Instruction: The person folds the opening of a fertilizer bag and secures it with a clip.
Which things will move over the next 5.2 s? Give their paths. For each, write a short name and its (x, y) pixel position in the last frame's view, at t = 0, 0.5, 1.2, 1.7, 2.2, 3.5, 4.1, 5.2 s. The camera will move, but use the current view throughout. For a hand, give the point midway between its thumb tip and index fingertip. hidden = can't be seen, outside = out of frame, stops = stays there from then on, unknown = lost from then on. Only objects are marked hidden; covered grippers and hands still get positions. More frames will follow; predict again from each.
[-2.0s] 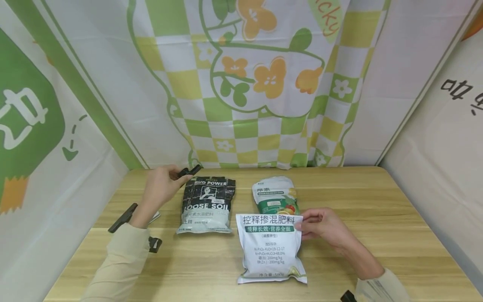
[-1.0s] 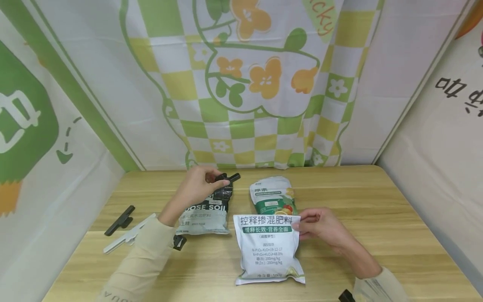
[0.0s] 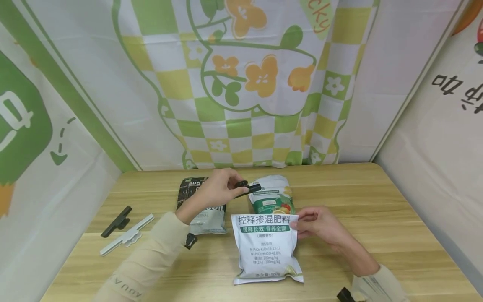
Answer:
black bag clip: (245, 189) (258, 195) (262, 209) (262, 211) (262, 214) (266, 225) (268, 227) (269, 229)
white fertilizer bag: (266, 247) (266, 247) (267, 247) (266, 250) (265, 253) (274, 256) (276, 257) (279, 259)
left hand: (240, 186) (252, 194) (259, 202) (260, 204) (259, 207) (260, 215) (261, 218) (263, 219)

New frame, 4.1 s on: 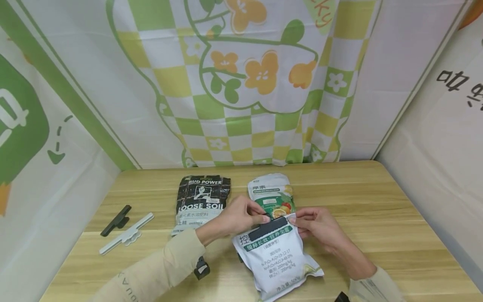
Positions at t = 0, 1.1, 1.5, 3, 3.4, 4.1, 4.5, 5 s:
black bag clip: (268, 226) (269, 228) (269, 227) (275, 219) (279, 219) (289, 210) (295, 206) (303, 198)
white fertilizer bag: (276, 257) (280, 259) (280, 258) (286, 251) (290, 250) (300, 244) (304, 239) (310, 231)
left hand: (261, 217) (263, 218) (262, 217) (257, 244) (259, 241) (268, 231) (272, 224) (273, 215)
right hand: (283, 218) (283, 217) (283, 215) (291, 210) (294, 208) (306, 202) (313, 198) (320, 193)

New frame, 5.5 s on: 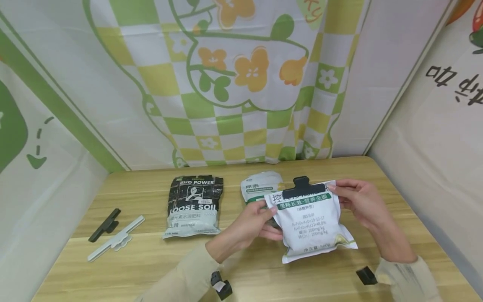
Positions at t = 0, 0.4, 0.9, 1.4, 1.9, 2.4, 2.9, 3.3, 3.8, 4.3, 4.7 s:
black bag clip: (303, 189) (310, 180) (316, 175) (318, 173) stops
white fertilizer bag: (309, 221) (315, 211) (319, 203) (322, 200) (326, 198) (328, 195) stops
left hand: (272, 205) (277, 197) (279, 187) (283, 184) (287, 184) (296, 187) (292, 187) (292, 187) (289, 182) (275, 170) (256, 167)
right hand: (321, 186) (326, 179) (330, 176) (330, 175) (331, 174) (333, 174) (330, 175) (332, 175) (335, 175) (339, 165) (321, 164)

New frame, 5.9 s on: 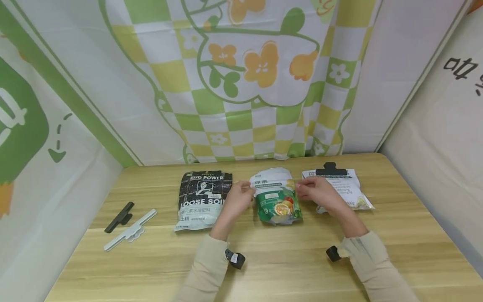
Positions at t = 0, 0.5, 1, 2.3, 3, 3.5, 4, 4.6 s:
green and white urea fertilizer bag: (275, 195) (277, 197) (276, 197) (272, 192) (260, 205) (268, 227) (265, 227) (245, 236)
left hand: (246, 184) (249, 189) (252, 195) (251, 191) (250, 212) (252, 221) (247, 222) (251, 212)
right hand: (289, 185) (286, 187) (282, 193) (281, 196) (283, 210) (285, 223) (283, 226) (281, 209)

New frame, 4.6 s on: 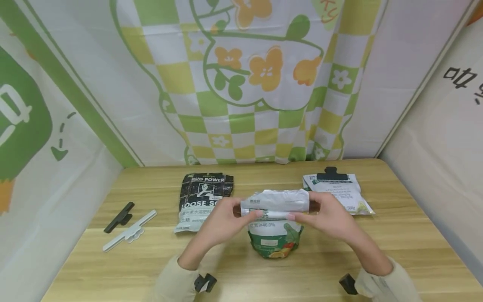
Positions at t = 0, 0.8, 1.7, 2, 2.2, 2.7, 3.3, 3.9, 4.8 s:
left hand: (253, 214) (248, 212) (248, 209) (242, 212) (241, 212) (246, 194) (252, 214) (249, 218) (241, 215)
right hand: (283, 211) (289, 215) (292, 211) (294, 211) (294, 210) (286, 193) (281, 214) stops

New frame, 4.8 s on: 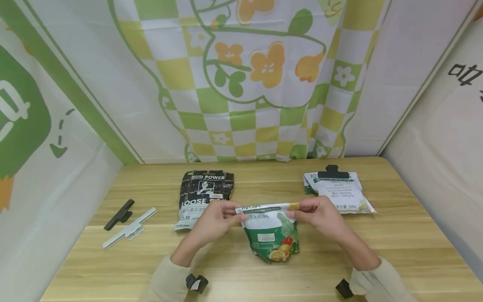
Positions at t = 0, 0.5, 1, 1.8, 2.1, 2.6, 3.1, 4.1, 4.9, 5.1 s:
green and white urea fertilizer bag: (270, 231) (266, 238) (263, 241) stops
left hand: (241, 214) (237, 214) (234, 218) (227, 218) (215, 214) (184, 204) (157, 207) (133, 225) (129, 234) (127, 226)

